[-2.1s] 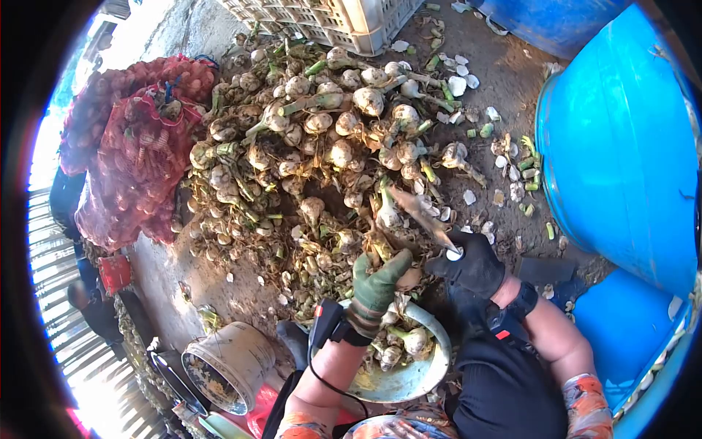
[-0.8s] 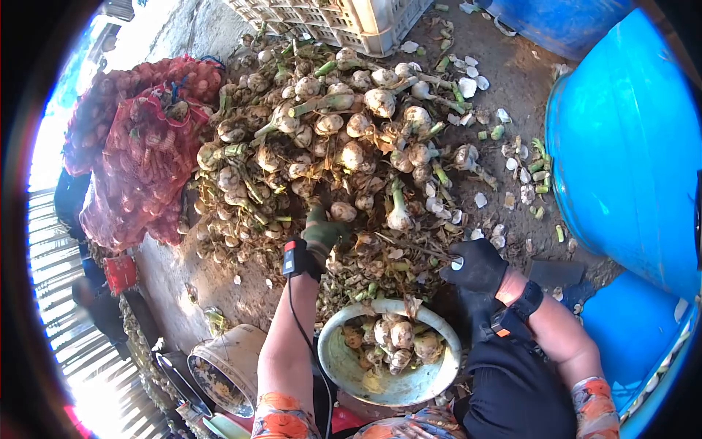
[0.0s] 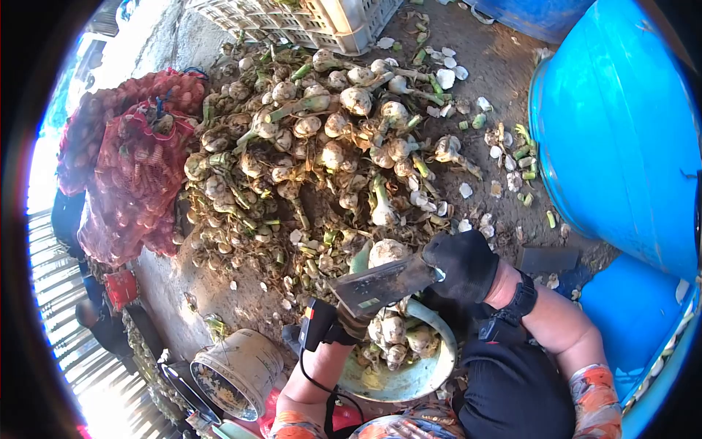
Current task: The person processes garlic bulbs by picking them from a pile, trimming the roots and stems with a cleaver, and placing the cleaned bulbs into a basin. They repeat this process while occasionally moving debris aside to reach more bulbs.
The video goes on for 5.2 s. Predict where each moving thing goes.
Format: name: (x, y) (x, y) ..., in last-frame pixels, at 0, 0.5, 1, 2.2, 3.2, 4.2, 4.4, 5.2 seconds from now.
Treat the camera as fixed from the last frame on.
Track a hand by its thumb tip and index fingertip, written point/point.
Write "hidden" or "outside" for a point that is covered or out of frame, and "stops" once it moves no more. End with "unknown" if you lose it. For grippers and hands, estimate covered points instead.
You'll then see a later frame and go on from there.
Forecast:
metal cleaver: (384, 284) (399, 245) (414, 213) (388, 251) (395, 283) (409, 225) (417, 214) (440, 214)
garlic bulb: (388, 256) (350, 214) (359, 242) (398, 330) stops
garlic bulb: (349, 201) (349, 201) (349, 201) (334, 224) (384, 269) (356, 249) (371, 261) (371, 348)
left hand: (360, 240)/(392, 246) (327, 223)/(368, 208) (356, 246)/(362, 237) (339, 237)/(344, 211) (402, 299)/(401, 276) (357, 256)/(357, 252) (367, 266)/(367, 254) (387, 212)/(393, 189)
right hand: (428, 278)/(432, 267) (450, 263)/(454, 255) (431, 252)/(433, 242) (429, 264)/(435, 254) (431, 274)/(435, 267) (427, 257)/(430, 250) (429, 255)/(431, 247) (452, 255)/(454, 246)

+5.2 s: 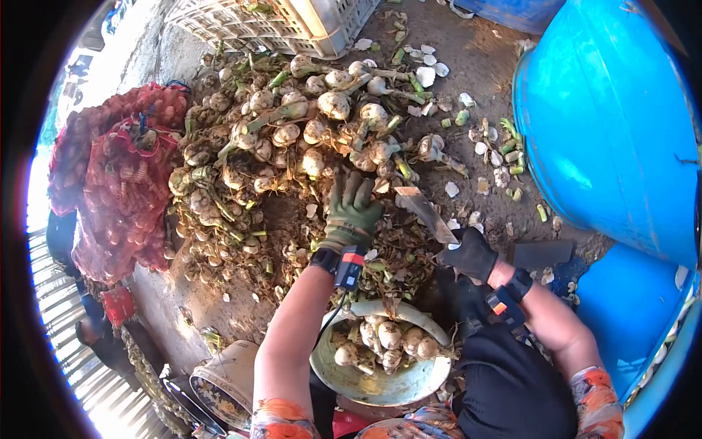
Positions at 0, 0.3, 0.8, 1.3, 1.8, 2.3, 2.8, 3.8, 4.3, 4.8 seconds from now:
metal cleaver: (426, 215) (396, 251) (384, 288) (417, 233) (418, 217) (417, 228) (409, 230) (375, 273) (388, 274) (393, 281)
white garlic bulb: (367, 221) (367, 222) (383, 256) (370, 243) (357, 244) (393, 342) (390, 335) stops
garlic bulb: hidden hidden hidden hidden hidden hidden (322, 229) (360, 247) (376, 264) (348, 240)
left hand: (372, 216)/(376, 193) (358, 230)/(374, 224) (363, 236)/(404, 245) (350, 240)/(379, 233) (350, 245)/(361, 230) (379, 351)/(393, 322) (340, 257)/(332, 231) (349, 257)/(373, 242) (397, 294)/(396, 276) (316, 251)/(361, 233)
right hand: (440, 257)/(442, 247) (435, 260)/(439, 252) (427, 277)/(430, 263) (450, 256)/(455, 250) (434, 247)/(436, 240) (444, 264)/(444, 253) (435, 264)/(435, 252) (424, 269)/(425, 260) (429, 268)/(427, 257) (432, 287)/(437, 275)

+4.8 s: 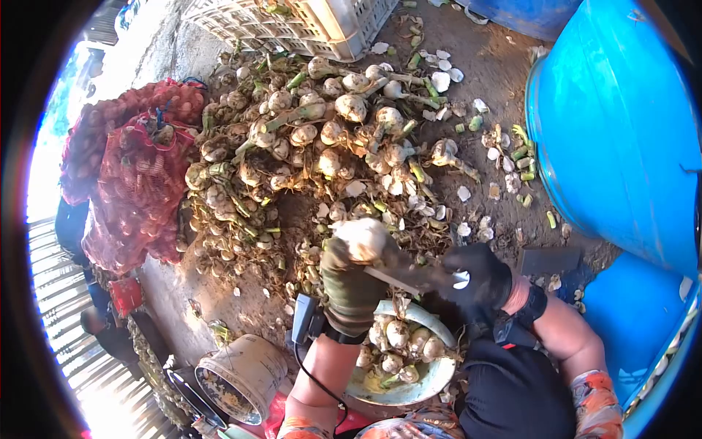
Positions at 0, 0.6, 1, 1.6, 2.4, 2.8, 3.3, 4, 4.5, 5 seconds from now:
metal cleaver: (404, 280) (420, 217) (420, 250) (418, 231) (384, 268) (384, 289) (430, 228) (420, 226) (422, 227) (411, 233)
garlic bulb: (362, 239) (374, 252) (394, 341) (381, 331) stops
garlic bulb: hidden hidden hidden (351, 210) (371, 240) (389, 258) (384, 263) (382, 257) (401, 330) (401, 330)
garlic bulb: (330, 164) (330, 164) (330, 164) (330, 164) (330, 164) (330, 164) (330, 164) (330, 164) (330, 164) (348, 203)
left hand: (331, 248)/(374, 233) (362, 254)/(372, 264) (364, 340)/(390, 308) (363, 212)/(345, 198) (328, 236)/(370, 230) (351, 251)/(397, 250) (367, 237)/(394, 249) (363, 256)/(375, 239) (336, 196)/(327, 167) (364, 214)/(350, 187)
right hand: (441, 288)/(446, 276) (436, 255)/(435, 241) (446, 277)/(446, 266) (441, 265)/(442, 251) (431, 269)/(434, 258) (435, 276)/(432, 266) (459, 251)/(463, 245) (434, 261)/(437, 254) (445, 264)/(444, 254) (446, 253)/(449, 245)

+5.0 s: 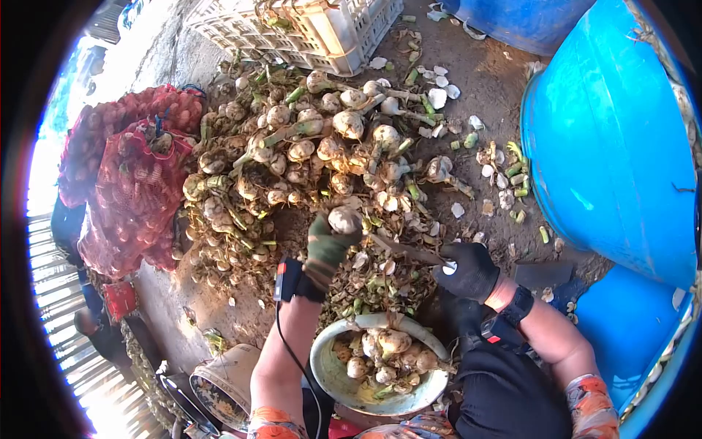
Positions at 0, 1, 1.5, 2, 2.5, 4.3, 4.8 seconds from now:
metal cleaver: (406, 250) (429, 243) (407, 238) (433, 275) (444, 229) (436, 242) (416, 245)
garlic bulb: (344, 221) (383, 267) (365, 253) (389, 347) (389, 347) (389, 347) hidden
garlic bulb: (386, 137) (386, 137) (386, 137) (386, 137) (385, 137) (386, 273) (371, 266)
left hand: (360, 231)/(346, 204) (396, 285)/(394, 260) (353, 262)/(363, 243) (386, 331)/(385, 294) (415, 174)/(399, 144) (362, 250)/(397, 249) (365, 264)/(373, 271)
right hand: (439, 271)/(442, 262) (455, 267)/(457, 260) (433, 271)/(439, 266) (442, 293)/(442, 281) (454, 268)/(456, 258) (462, 271)/(466, 263) (441, 272)/(447, 267)

